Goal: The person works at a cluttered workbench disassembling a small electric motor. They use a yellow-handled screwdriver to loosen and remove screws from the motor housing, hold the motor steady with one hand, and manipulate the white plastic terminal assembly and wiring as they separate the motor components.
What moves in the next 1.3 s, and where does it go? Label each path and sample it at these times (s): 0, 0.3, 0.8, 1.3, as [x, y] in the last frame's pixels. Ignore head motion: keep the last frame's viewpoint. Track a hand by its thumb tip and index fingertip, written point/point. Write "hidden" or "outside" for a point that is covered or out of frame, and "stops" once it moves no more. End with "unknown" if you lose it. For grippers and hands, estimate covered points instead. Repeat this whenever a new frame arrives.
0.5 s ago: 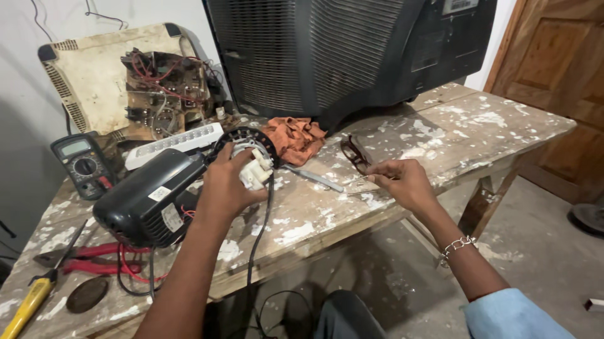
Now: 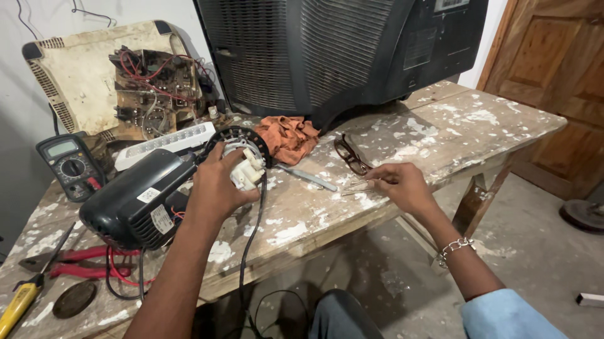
long thin metal screw: [357, 183] [366, 172] hidden hidden
right hand: [371, 184]/[369, 177] [379, 169]/[377, 160] [367, 170]/[358, 167] [349, 182]/[347, 183]

